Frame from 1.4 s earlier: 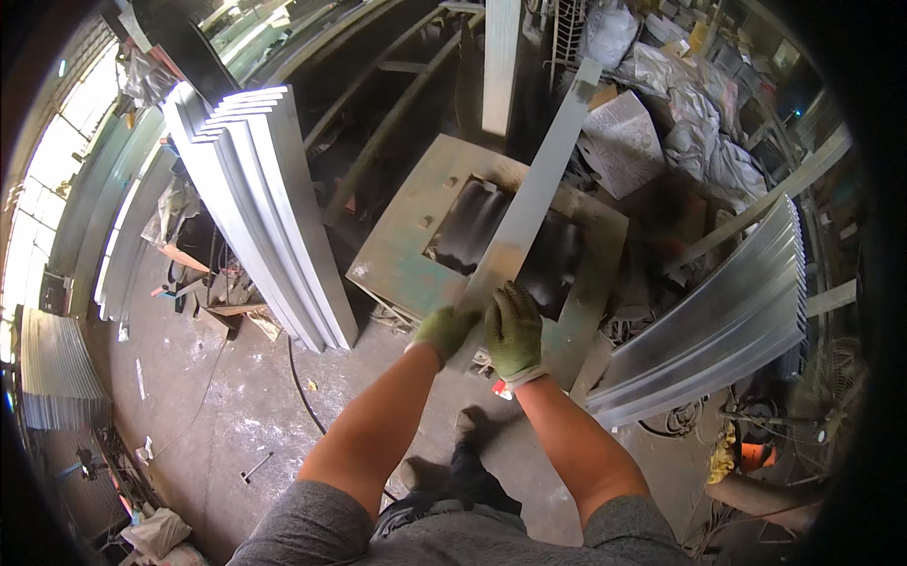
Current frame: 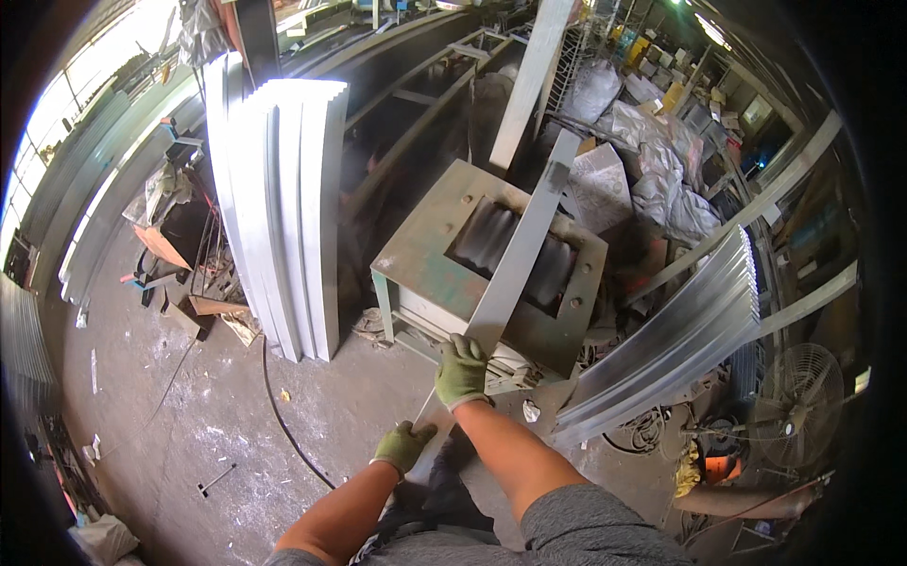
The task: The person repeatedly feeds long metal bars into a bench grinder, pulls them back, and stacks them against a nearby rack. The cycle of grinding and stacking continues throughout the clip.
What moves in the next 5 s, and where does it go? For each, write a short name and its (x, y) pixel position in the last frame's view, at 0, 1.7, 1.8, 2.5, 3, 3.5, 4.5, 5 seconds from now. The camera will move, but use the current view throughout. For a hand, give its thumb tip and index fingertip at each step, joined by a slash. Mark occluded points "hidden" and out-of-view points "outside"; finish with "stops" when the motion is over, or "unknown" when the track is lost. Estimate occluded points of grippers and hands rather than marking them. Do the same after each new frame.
long silver metal bar: (496, 308) (440, 420) (438, 424) (464, 355) (221, 289) (371, 476) (477, 347) (464, 383)
left hand: (437, 421)/(416, 426) (350, 555)/(339, 556) (345, 560)/(334, 561) (338, 510)/(329, 499) (283, 507)/(257, 495) (263, 556)/(225, 509) (411, 475)/(398, 466) (378, 522)/(371, 515)
right hand: (443, 358)/(447, 342) (388, 451)/(390, 441) (382, 459)/(385, 448) (423, 422)/(419, 396) (408, 455)/(433, 432) (431, 459)/(419, 448) (519, 285)/(512, 269) (486, 350)/(477, 334)

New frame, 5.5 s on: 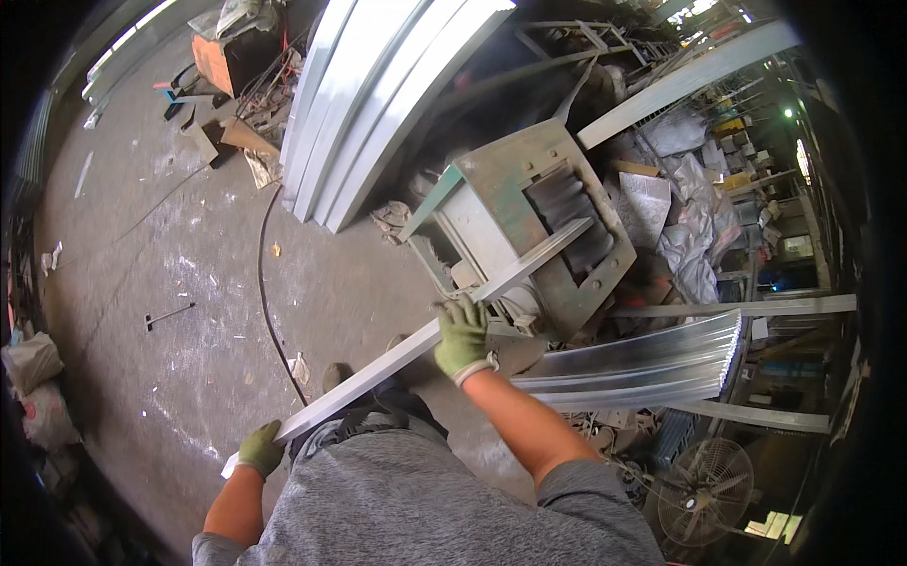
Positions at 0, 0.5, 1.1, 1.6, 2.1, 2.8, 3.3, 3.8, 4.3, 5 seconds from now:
long silver metal bar: (422, 341) (481, 290) (502, 292) (457, 323) (440, 332) (451, 318) (449, 312) (476, 299) (421, 339) (489, 276)
left hand: (283, 440)/(278, 424) (375, 364)/(370, 353) (438, 329)/(416, 337) (355, 374)/(348, 381) (287, 418)/(285, 423) (332, 383)/(319, 394) (327, 373)/(316, 385) (372, 402)/(373, 373) (275, 444)/(283, 422) (345, 380)/(347, 355)
right hand: (445, 333)/(440, 309) (508, 265)/(514, 251) (535, 229)/(537, 231) (473, 271)/(478, 273) (395, 325)/(404, 326) (440, 288)/(448, 287) (433, 297)/(443, 308) (457, 269)/(466, 286) (347, 358)/(362, 369) (440, 276)/(451, 288)

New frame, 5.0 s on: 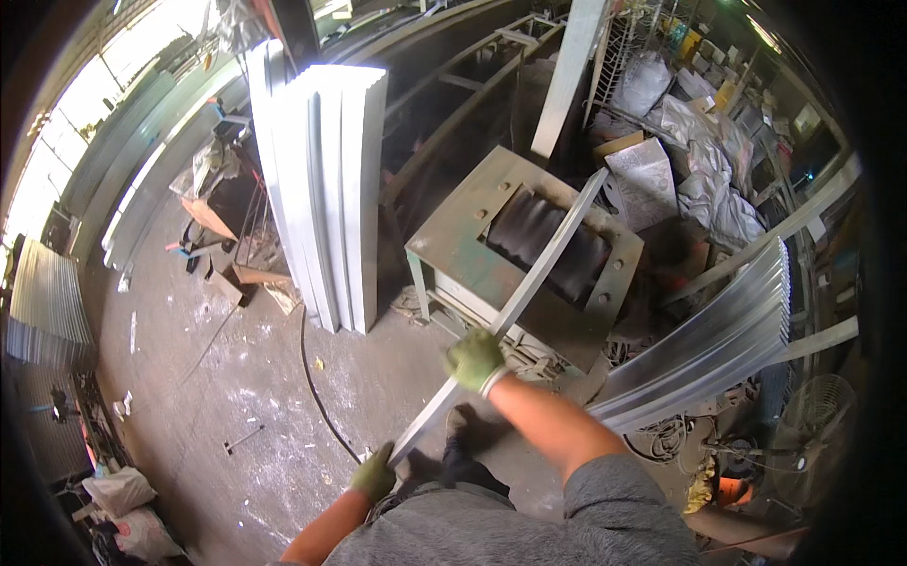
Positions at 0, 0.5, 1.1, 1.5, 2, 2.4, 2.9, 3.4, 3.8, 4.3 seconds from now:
long silver metal bar: (496, 333) (498, 332) (485, 365) (466, 389) (454, 406) (455, 375) (467, 361) (461, 306) (440, 269) (321, 202)
left hand: (392, 466)/(390, 444) (425, 434)/(413, 432) (410, 453)/(403, 454) (381, 482)/(377, 486) (355, 513)/(351, 515) (375, 446)/(366, 450) (313, 476)/(309, 471) (394, 393)/(367, 343) (458, 313)/(399, 210) (345, 214)/(304, 168)
right hand: (442, 352)/(460, 359) (467, 298)/(481, 310) (445, 341)/(463, 351) (415, 385)/(431, 393) (382, 432)/(398, 438) (508, 292)/(531, 274) (590, 278)/(542, 263) (450, 321)/(450, 294) (416, 329)/(408, 299) (455, 328)/(447, 319)

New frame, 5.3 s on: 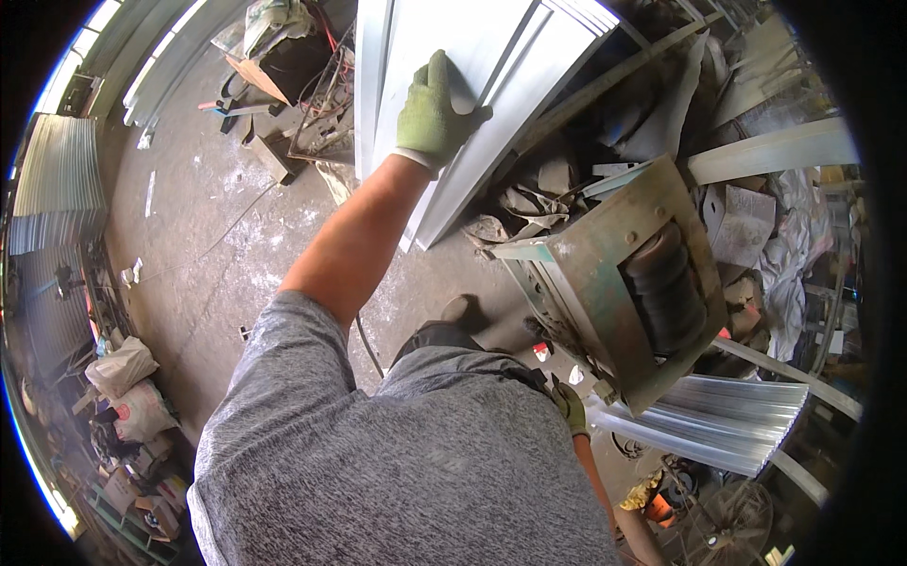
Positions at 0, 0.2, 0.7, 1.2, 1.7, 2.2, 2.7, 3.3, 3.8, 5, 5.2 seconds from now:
long silver metal bar: (465, 149) (468, 150) (482, 121) (477, 119) (487, 113) hidden hidden hidden hidden hidden hidden
long silver metal bar: hidden hidden hidden hidden hidden hidden hidden (694, 443) (687, 483) (540, 377) (538, 361)
left hand: (487, 112)/(439, 55) (486, 115)/(439, 59) (491, 124)/(454, 75) (500, 162)/(493, 139) (491, 172)/(487, 151) (402, 317)/(399, 307) (392, 347)/(382, 334) (383, 371)/(372, 353) (439, 393)/(433, 372) (353, 459)/(348, 441) (346, 467)/(342, 452)
right hand: (553, 389)/(556, 385) (552, 390)/(554, 386) (550, 393)/(550, 392) (551, 396)/(547, 393) (543, 395)/(545, 391) (561, 426)/(563, 427) (684, 437)/(691, 454) (719, 433)/(724, 443) (697, 481)/(704, 483) (601, 343)/(577, 329) (580, 330)/(568, 319)

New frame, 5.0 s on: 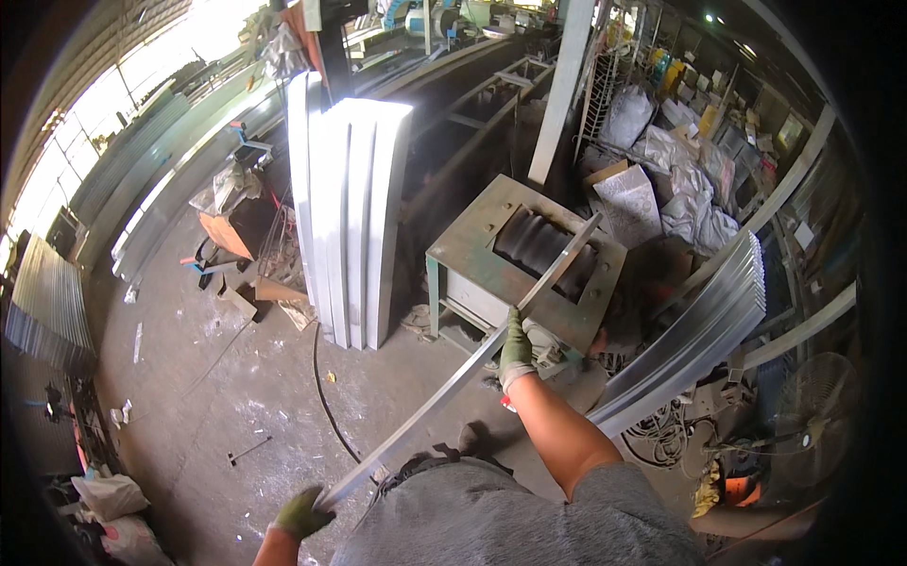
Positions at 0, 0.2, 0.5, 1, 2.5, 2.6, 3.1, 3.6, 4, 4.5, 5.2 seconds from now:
long silver metal bar: (475, 361) (477, 363) (492, 336) (491, 338) (525, 276) (539, 254) (566, 208) (560, 220) (533, 271) (483, 367) (500, 338)
left hand: (334, 509)/(326, 491) (332, 530)/(327, 518) (380, 486)/(373, 482) (379, 498)/(370, 491) (449, 390)/(437, 396) (478, 350)/(462, 357) (514, 285)/(504, 287) (499, 307)/(494, 305) (461, 387)/(447, 394) (367, 518)/(362, 514) (405, 467)/(393, 465)
right hand: (511, 310)/(494, 320) (497, 319)/(493, 329) (504, 291)/(502, 305) (499, 299)/(497, 317) (516, 372)/(505, 384) (546, 423)/(533, 437) (552, 462)/(550, 469) (541, 456)/(539, 465) (522, 414)/(516, 419) (471, 382)/(475, 380) (505, 298)/(530, 285)

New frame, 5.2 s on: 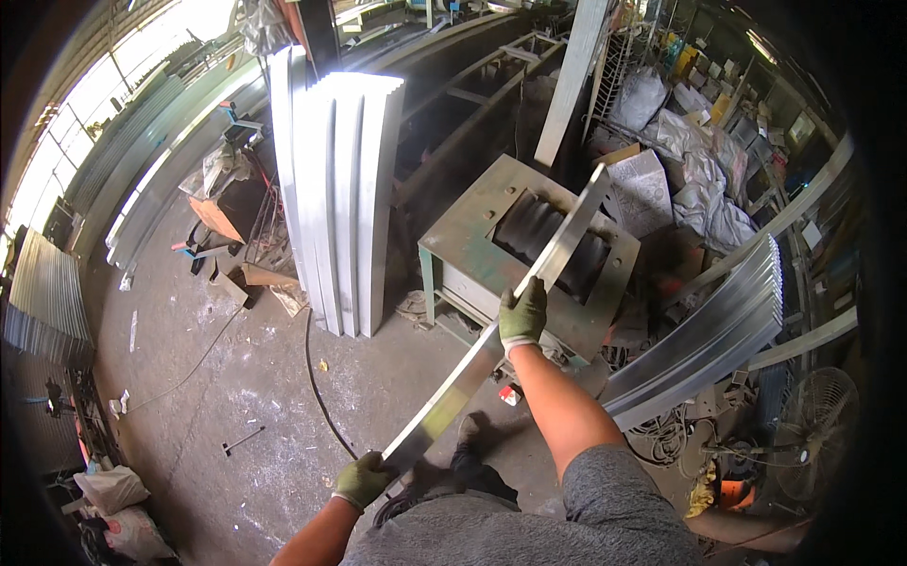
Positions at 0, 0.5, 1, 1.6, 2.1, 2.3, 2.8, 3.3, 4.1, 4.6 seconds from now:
long silver metal bar: (499, 337) (521, 308) (503, 341) (474, 390) (458, 407) (473, 388) (534, 276) (553, 251) (559, 245) (534, 293)
left hand: (395, 471)/(383, 468) (445, 408)/(432, 426) (415, 444)/(409, 455) (361, 502)/(361, 508) (333, 530)/(335, 533) (362, 510)/(354, 513) (473, 362)/(456, 368) (512, 321)/(492, 329) (527, 313)/(521, 310) (471, 390)/(454, 394)
right hand: (506, 293)/(533, 279) (532, 245)/(541, 243) (512, 283)/(526, 266) (456, 371)/(473, 350) (410, 428)/(435, 402) (444, 383)/(468, 355) (499, 309)/(515, 289) (532, 275)/(540, 262) (546, 255)/(553, 244) (495, 332)/(505, 315)

